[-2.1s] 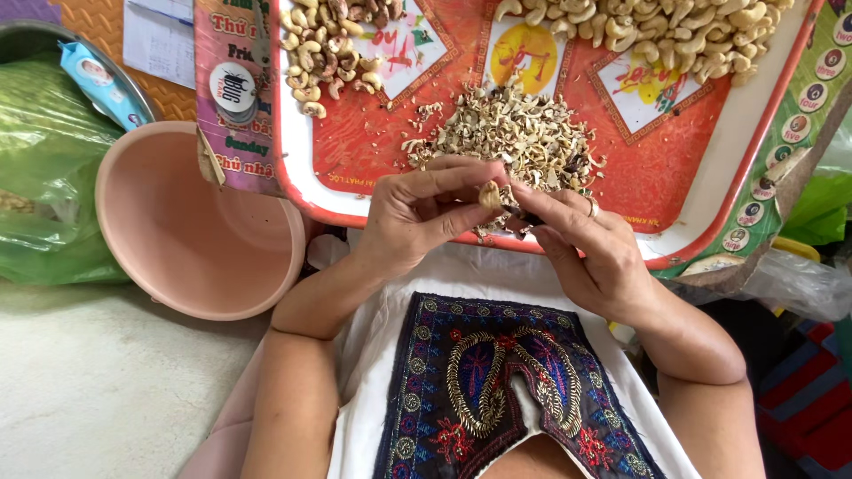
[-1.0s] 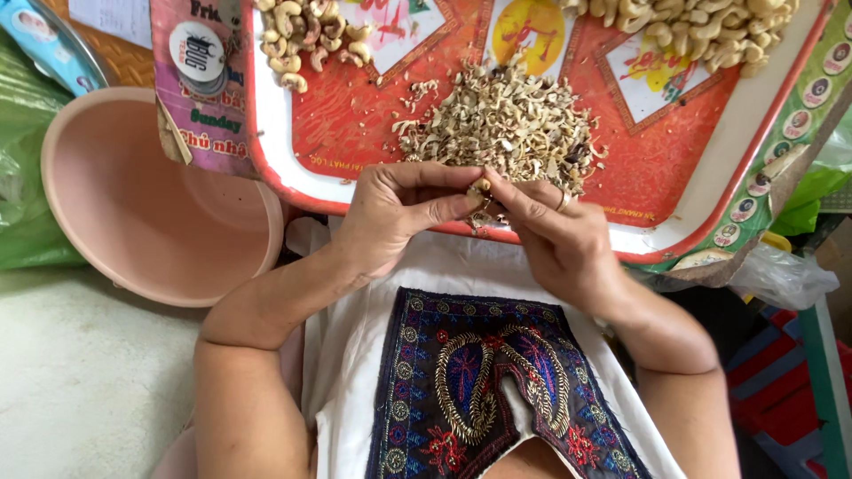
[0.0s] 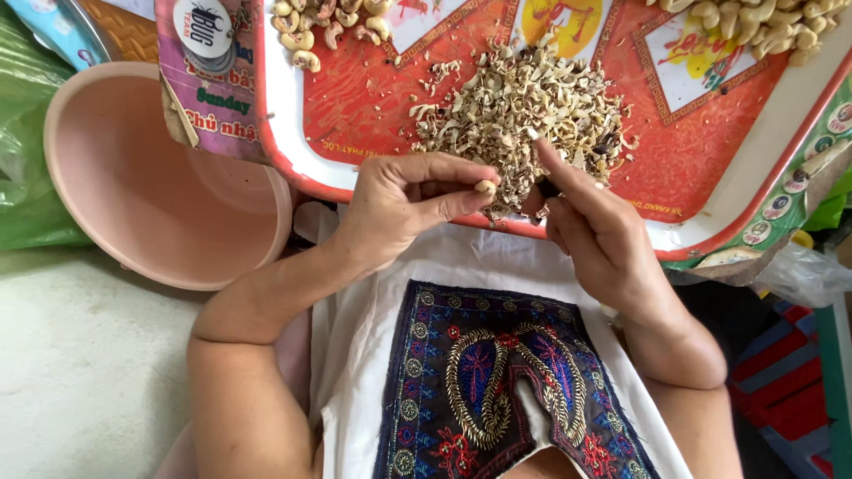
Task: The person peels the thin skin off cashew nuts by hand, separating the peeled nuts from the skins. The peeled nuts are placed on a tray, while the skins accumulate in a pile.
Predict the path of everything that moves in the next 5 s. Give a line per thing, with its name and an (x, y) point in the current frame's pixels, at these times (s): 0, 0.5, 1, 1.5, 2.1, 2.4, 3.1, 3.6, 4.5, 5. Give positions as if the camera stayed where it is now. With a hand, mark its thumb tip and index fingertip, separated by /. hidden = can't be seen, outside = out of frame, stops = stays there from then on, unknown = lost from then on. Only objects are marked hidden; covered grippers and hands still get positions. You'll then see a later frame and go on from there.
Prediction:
small dark-handled peeling knife: (545, 186) (506, 211) hidden hidden (504, 227) (508, 222) (520, 210) (521, 207) stops
cashew nut: (486, 189) (488, 194) (482, 194) (482, 198) (485, 213) (488, 222) (493, 191) (502, 177) (491, 182) (501, 199)
left hand: (485, 208)/(490, 175) (474, 213)/(486, 179) (475, 215)/(480, 184) (471, 212)/(478, 185) (468, 221)/(484, 200) (476, 229)/(490, 212) (483, 202)/(487, 178) (494, 199)/(500, 176) (480, 196)/(480, 178) (496, 220)/(493, 196)
right hand: (554, 205)/(544, 143) (530, 227)/(511, 190) (530, 215)/(498, 193) (523, 227)/(500, 193) (526, 240)/(506, 202) (524, 232)/(510, 205) (541, 219)/(525, 180) (537, 217)/(517, 180) (543, 213)/(528, 169) (537, 219)/(522, 183)

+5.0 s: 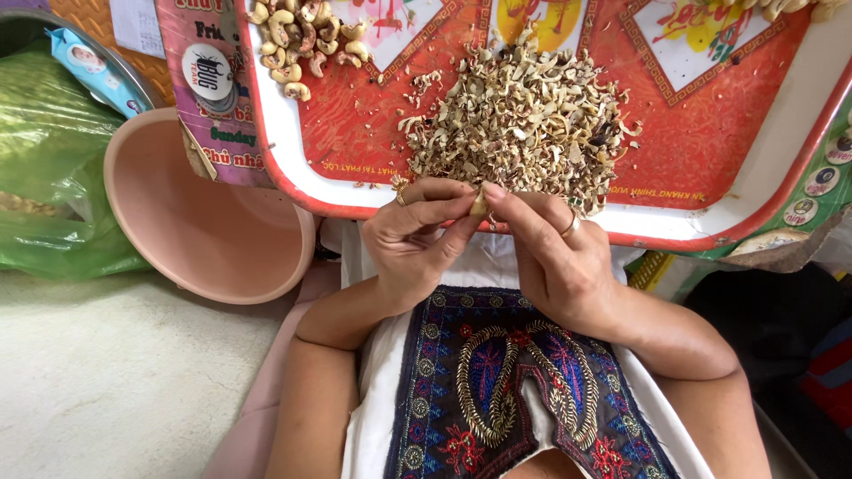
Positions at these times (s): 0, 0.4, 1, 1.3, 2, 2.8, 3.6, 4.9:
small dark-handled peeling knife: (498, 205) (497, 205) (505, 203) (510, 205) (519, 209) hidden (520, 201) hidden
left hand: (478, 223)/(470, 201) (467, 205)/(467, 177) (472, 197)/(475, 182) (479, 209)/(476, 189) (483, 210)/(489, 189) (486, 223)/(481, 200) (480, 222)/(484, 203) (480, 215)/(478, 189)
right hand: (516, 220)/(490, 186) (520, 218)/(493, 180) (520, 205)/(498, 171) (526, 215)/(495, 182) (536, 217)/(508, 179) (541, 221)/(495, 189) (530, 216)/(504, 170) (530, 224)/(496, 198)

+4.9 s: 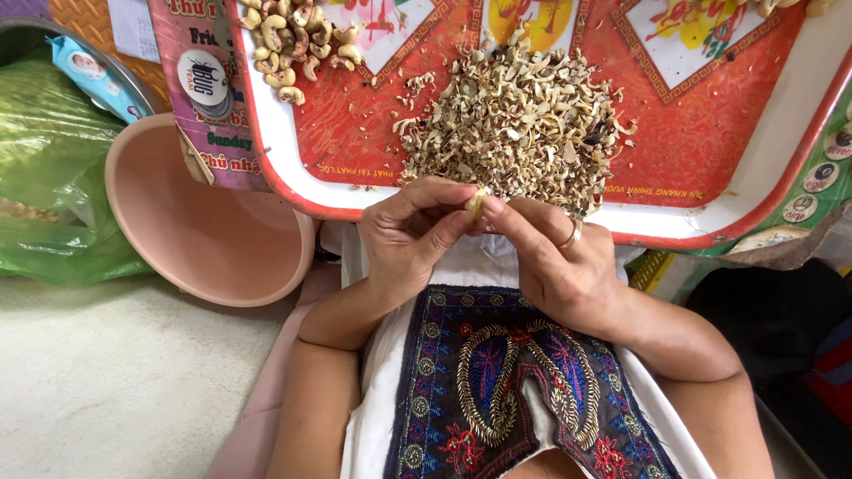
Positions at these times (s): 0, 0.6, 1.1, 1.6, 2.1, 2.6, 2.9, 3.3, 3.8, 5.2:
small dark-handled peeling knife: hidden hidden hidden (515, 208) (507, 172) (516, 137) (530, 141) (556, 129) (505, 151) (446, 153)
cashew nut: (477, 201) (481, 206) (478, 207) (481, 195) (479, 156) outside outside hidden hidden hidden
cashew nut: hidden hidden hidden hidden hidden hidden hidden hidden (308, 28) (401, 134)
left hand: (474, 217)/(471, 191) (477, 220)/(477, 194) (480, 221)/(472, 200) (476, 210)/(472, 195) (476, 173)/(473, 152) outside outside outside (299, 30)/(309, 20) (394, 164)/(388, 162)
right hand: (523, 226)/(488, 200) (523, 222)/(499, 189) (516, 226)/(483, 197) (524, 220)/(498, 175) (521, 185)/(490, 138) (535, 151)/(511, 116) (526, 148)/(532, 134) (546, 143)/(545, 126) (521, 171)/(483, 120) (463, 169)/(407, 104)

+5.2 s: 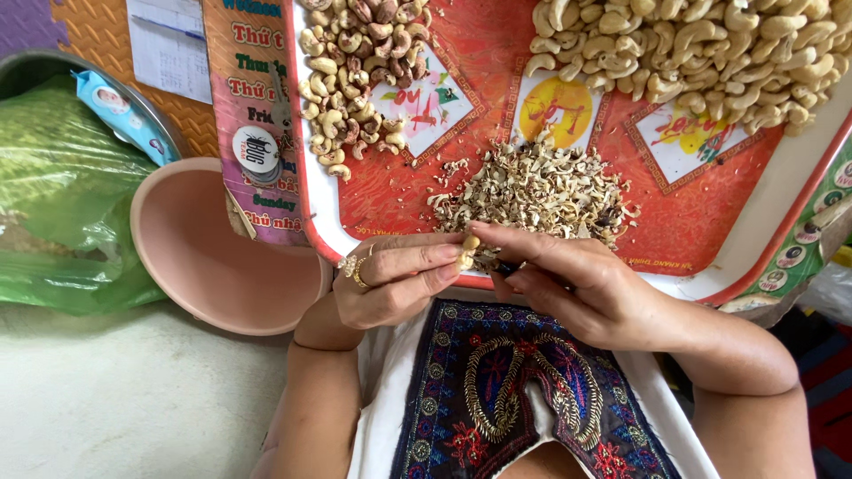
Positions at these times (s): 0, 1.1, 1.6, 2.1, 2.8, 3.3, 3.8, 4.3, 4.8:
small dark-handled peeling knife: (503, 265) (510, 248) (527, 262) (528, 253) (530, 240) (528, 256) (522, 249) (510, 254) (516, 262)
cashew nut: (469, 251) (463, 244) (472, 239) (482, 254) (481, 241) (472, 227) (486, 232) (485, 236) (475, 238)
left hand: (459, 272)/(461, 279) (458, 255)/(443, 248) (467, 253)/(475, 214) (473, 255)/(489, 225) (480, 254)/(482, 223) (456, 237)/(458, 213) (486, 257)/(478, 245) (481, 258)/(480, 251) (471, 250)/(463, 221)
right hand: (515, 275)/(474, 226) (522, 260)/(505, 220) (542, 275)/(511, 235) (528, 269)/(492, 238) (540, 257)/(517, 207) (537, 272)/(517, 230) (527, 258)/(521, 221) (521, 256)/(506, 225) (527, 268)/(492, 240)

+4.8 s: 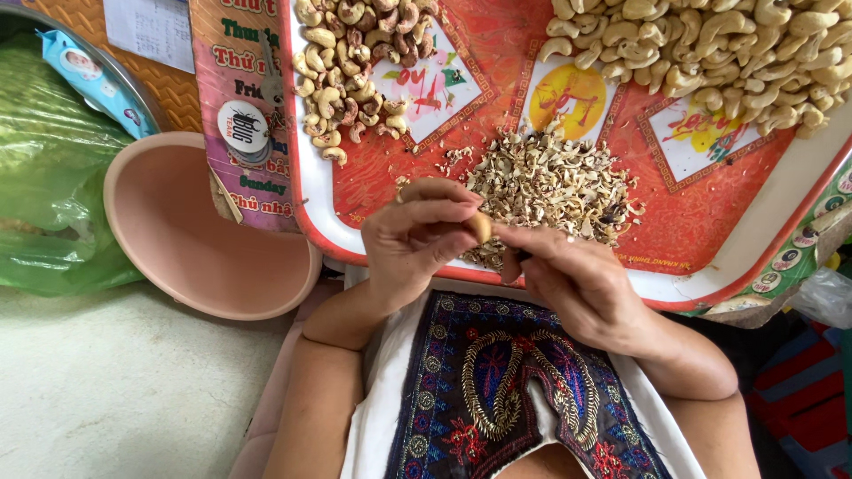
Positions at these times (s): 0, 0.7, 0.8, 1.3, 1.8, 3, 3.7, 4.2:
small dark-handled peeling knife: (520, 254) hidden hidden hidden hidden hidden (560, 224) (558, 219)
cashew nut: (478, 228) (485, 239) (485, 239) (478, 231) (485, 239) (490, 239) outside hidden
left hand: (472, 239)/(465, 209) (485, 257)/(484, 218) (485, 259)/(485, 220) (475, 248)/(473, 207) (480, 256)/(477, 219) (487, 259)/(473, 193) outside (408, 26)/(418, 6)
right hand: (532, 261)/(496, 230) (531, 256)/(502, 231) (527, 256)/(496, 231) (518, 257)/(490, 227) (526, 252)/(490, 231) (548, 256)/(502, 232) (554, 229)/(549, 208) (551, 229)/(558, 212)

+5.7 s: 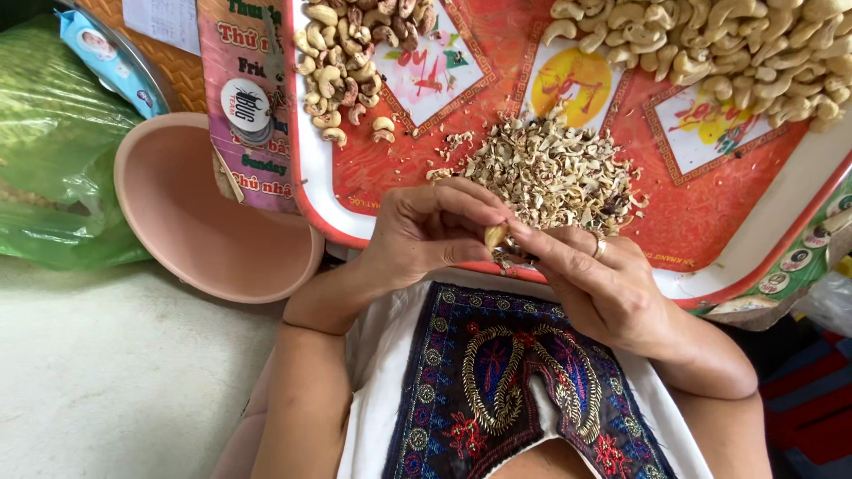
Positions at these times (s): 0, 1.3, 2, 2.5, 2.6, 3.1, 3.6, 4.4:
small dark-handled peeling knife: (519, 251) (516, 253) hidden hidden hidden (506, 235) (517, 223) (531, 208)
cashew nut: (495, 237) (480, 229) (476, 237) (480, 227) (470, 212) (476, 228) (478, 230) (489, 204)
left hand: (490, 252)/(495, 214) (477, 239)/(488, 207) (482, 247)/(482, 213) (485, 241)/(481, 201) (474, 229)/(473, 185) (483, 238)/(489, 201) (485, 241)/(488, 203) (490, 218)/(491, 186)
right hand: (542, 259)/(518, 227) (528, 258)/(504, 223) (523, 249)/(496, 218) (547, 233)/(498, 205) (550, 227)/(519, 192) (517, 239)/(490, 198) (539, 238)/(493, 203) (539, 217)/(520, 180)

